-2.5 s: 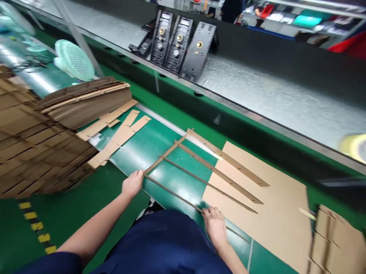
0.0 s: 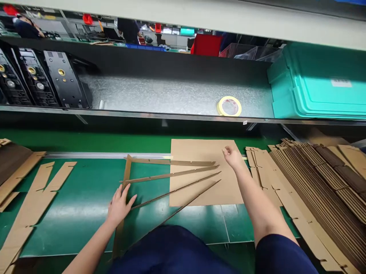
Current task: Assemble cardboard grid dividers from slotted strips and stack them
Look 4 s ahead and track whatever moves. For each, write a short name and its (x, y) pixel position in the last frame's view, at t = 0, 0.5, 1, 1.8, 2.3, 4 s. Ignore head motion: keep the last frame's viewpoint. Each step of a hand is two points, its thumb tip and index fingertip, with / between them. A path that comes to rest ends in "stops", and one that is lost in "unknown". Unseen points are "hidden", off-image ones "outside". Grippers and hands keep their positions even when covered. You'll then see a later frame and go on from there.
cardboard grid divider: (166, 189) (166, 186) (165, 187) (165, 184) (164, 186) (145, 191)
long slotted cardboard strip: (172, 215) (172, 219) (173, 223) (173, 223) (165, 229) (135, 242)
short slotted cardboard strip: (43, 202) (43, 202) (43, 202) (43, 202) (43, 202) (69, 194)
left hand: (132, 195)/(128, 186) (134, 189)/(126, 181) (133, 191)/(128, 182) (130, 192)/(124, 183) (130, 196)/(123, 186) (64, 205)/(54, 195)
right hand: (221, 150)/(221, 151) (200, 201)/(200, 201) (204, 162)/(201, 157) (206, 166)/(206, 164) (211, 190)/(211, 186) (152, 223)/(142, 211)

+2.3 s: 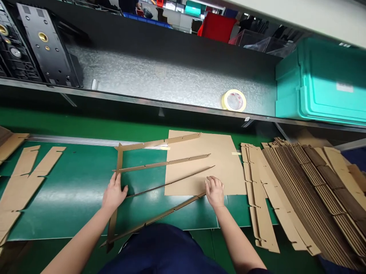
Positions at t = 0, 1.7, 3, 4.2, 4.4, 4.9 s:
cardboard grid divider: (161, 177) (142, 181) (159, 178) stops
long slotted cardboard strip: (160, 216) (131, 228) (160, 223) (189, 214) stops
short slotted cardboard strip: (31, 183) (48, 183) (217, 161) (214, 162) (213, 164) (212, 165)
left hand: (125, 185)/(118, 174) (54, 191)/(42, 181) (195, 209)/(202, 201) (199, 181)/(204, 178) (199, 180)/(204, 178) (209, 179)/(210, 179)
right hand: (206, 182)/(206, 178) (148, 212)/(139, 201) (225, 188)/(224, 189) (220, 188)/(220, 190) (219, 188)/(219, 190) (221, 191)/(220, 194)

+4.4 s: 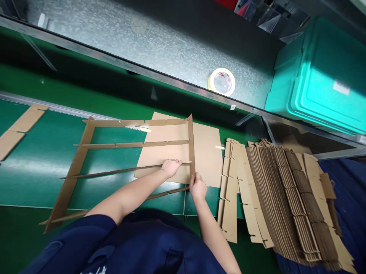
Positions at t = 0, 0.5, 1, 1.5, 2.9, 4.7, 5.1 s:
cardboard grid divider: (133, 158) (132, 158) (133, 158) (132, 157) (135, 156) (122, 162) (122, 162)
short slotted cardboard strip: (192, 152) (191, 153) (189, 155) (190, 156) (190, 155) (193, 170) (193, 170)
short slotted cardboard strip: (17, 132) (17, 132) (17, 132) (17, 132) (17, 132) (14, 146) (96, 190)
left hand: (175, 166)/(180, 165) (185, 166)/(186, 167) (189, 166)/(187, 164) (184, 135)/(190, 127) (175, 127)/(182, 116) outside (46, 196)/(52, 177)
right hand: (193, 176)/(194, 179) (194, 179)/(194, 182) (193, 178)/(193, 180) (194, 178)/(195, 167) (193, 178)/(196, 167) (135, 191)/(138, 177) (114, 202)/(127, 179)

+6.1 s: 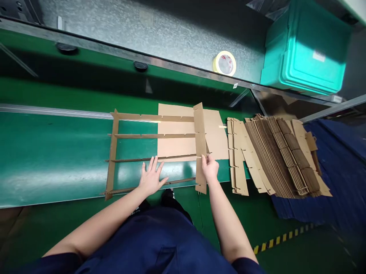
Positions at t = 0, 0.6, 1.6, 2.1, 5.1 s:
cardboard grid divider: (159, 148) (159, 149) (158, 149) (157, 149) (131, 147)
short slotted cardboard strip: (200, 148) (187, 145) (186, 146) (187, 145) (174, 145)
right hand: (203, 155)/(203, 158) (191, 153)/(193, 154) stops

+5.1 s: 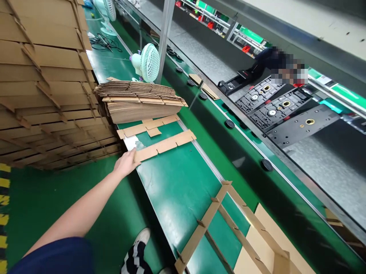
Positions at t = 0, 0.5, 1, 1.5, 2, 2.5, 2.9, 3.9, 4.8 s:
cardboard grid divider: (243, 247) (243, 247) outside outside outside outside outside outside (247, 273)
short slotted cardboard strip: (160, 147) outside outside outside outside outside outside outside outside
short slotted cardboard strip: hidden (162, 162) (162, 162) (162, 162) (162, 162) (162, 162) (162, 162) (172, 163) outside
left hand: (140, 161)/(136, 148) (181, 235)/(199, 235) outside/(219, 253) outside/(218, 251) unknown

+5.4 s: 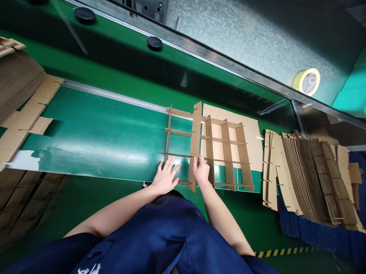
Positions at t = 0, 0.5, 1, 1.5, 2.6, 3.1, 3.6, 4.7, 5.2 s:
cardboard grid divider: (207, 150) (208, 150) (208, 149) (209, 149) (206, 149) (206, 149) (189, 140) (68, 162) hidden
long slotted cardboard strip: (214, 185) (214, 185) (214, 185) (214, 185) (212, 186) (217, 190) (189, 201) hidden hidden
short slotted cardboard strip: (244, 155) (244, 155) (244, 155) (244, 155) (267, 159) (281, 169) (270, 173) hidden hidden
short slotted cardboard strip: (228, 154) (228, 154) (228, 154) (228, 154) (245, 160) (254, 170) (237, 181) hidden hidden
short slotted cardboard strip: (210, 151) (210, 151) (210, 151) (210, 151) (210, 156) (209, 158) (188, 149) (56, 184) hidden
short slotted cardboard strip: (195, 146) (192, 149) (190, 148) (189, 148) (191, 155) (192, 157) (161, 155) outside hidden
left hand: (178, 178)/(179, 165) (180, 174)/(181, 159) (180, 170)/(182, 155) (180, 170)/(182, 155) (168, 156)/(168, 153) (165, 155)/(166, 154) (128, 161)/(131, 157) outside unknown
right hand: (195, 158)/(196, 160) (193, 158)/(195, 160) (187, 150)/(193, 141) (181, 144)/(187, 136) (243, 171)/(244, 162) (243, 162)/(240, 162) unknown

